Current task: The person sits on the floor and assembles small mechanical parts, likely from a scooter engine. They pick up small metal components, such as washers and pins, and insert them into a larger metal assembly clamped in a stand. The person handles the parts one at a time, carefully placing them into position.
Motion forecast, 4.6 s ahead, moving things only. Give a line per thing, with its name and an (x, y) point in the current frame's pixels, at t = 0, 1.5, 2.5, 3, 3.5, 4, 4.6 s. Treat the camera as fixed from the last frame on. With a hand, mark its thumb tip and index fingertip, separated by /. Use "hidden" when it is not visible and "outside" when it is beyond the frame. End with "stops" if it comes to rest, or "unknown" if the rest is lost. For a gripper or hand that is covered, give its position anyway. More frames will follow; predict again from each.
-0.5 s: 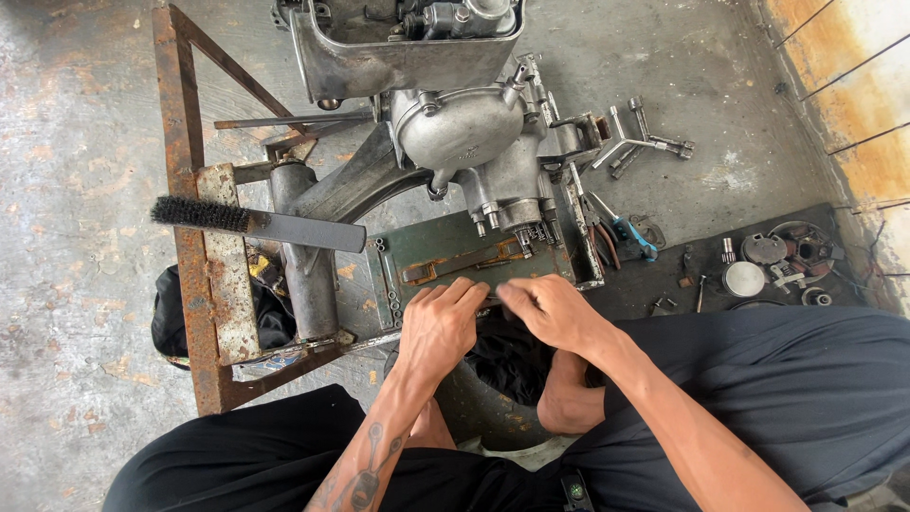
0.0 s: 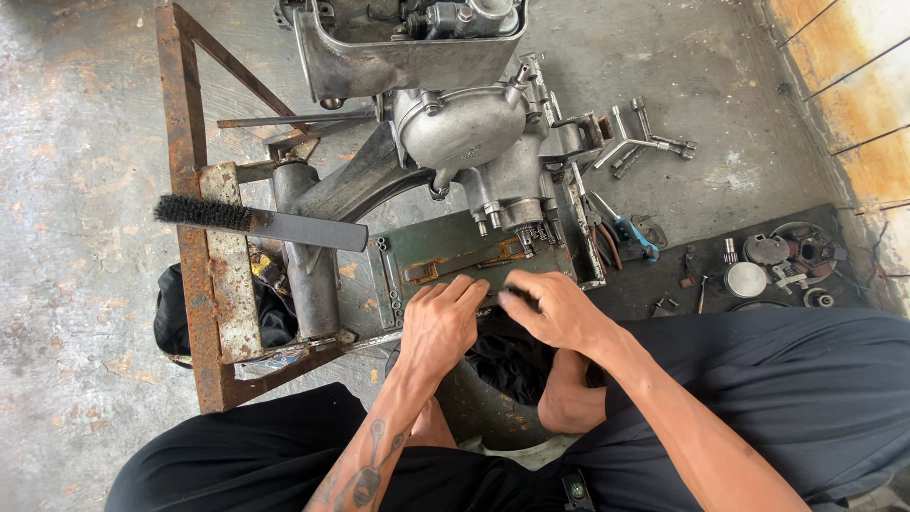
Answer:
left hand: (467, 298)/(485, 292) (478, 304)/(492, 297) (484, 295)/(483, 288) stops
right hand: (498, 296)/(513, 310) (503, 292)/(521, 309) (525, 276)/(503, 263) (508, 278)/(495, 267) (505, 278)/(494, 271) (507, 276)/(496, 271) (505, 288)/(497, 281)

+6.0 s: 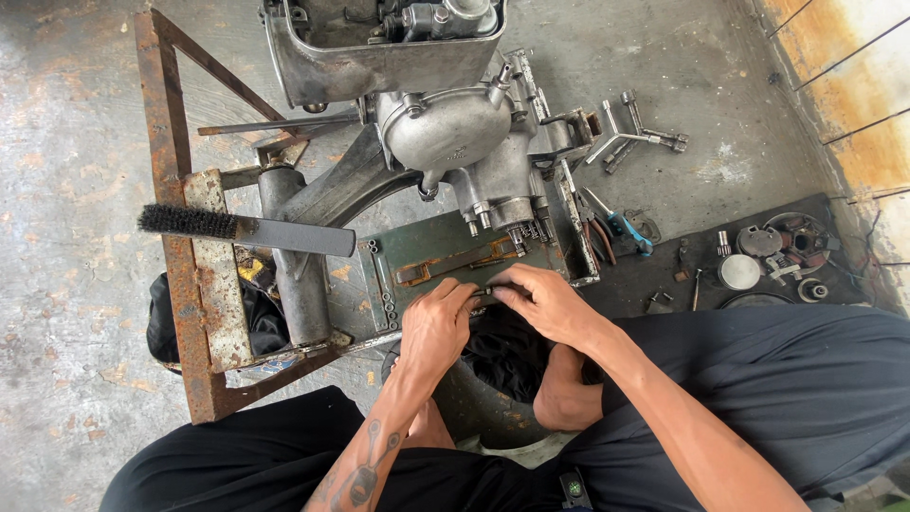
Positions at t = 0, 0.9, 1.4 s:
right hand: (491, 288)/(488, 287) (491, 286)/(495, 293) (495, 290)/(510, 315)

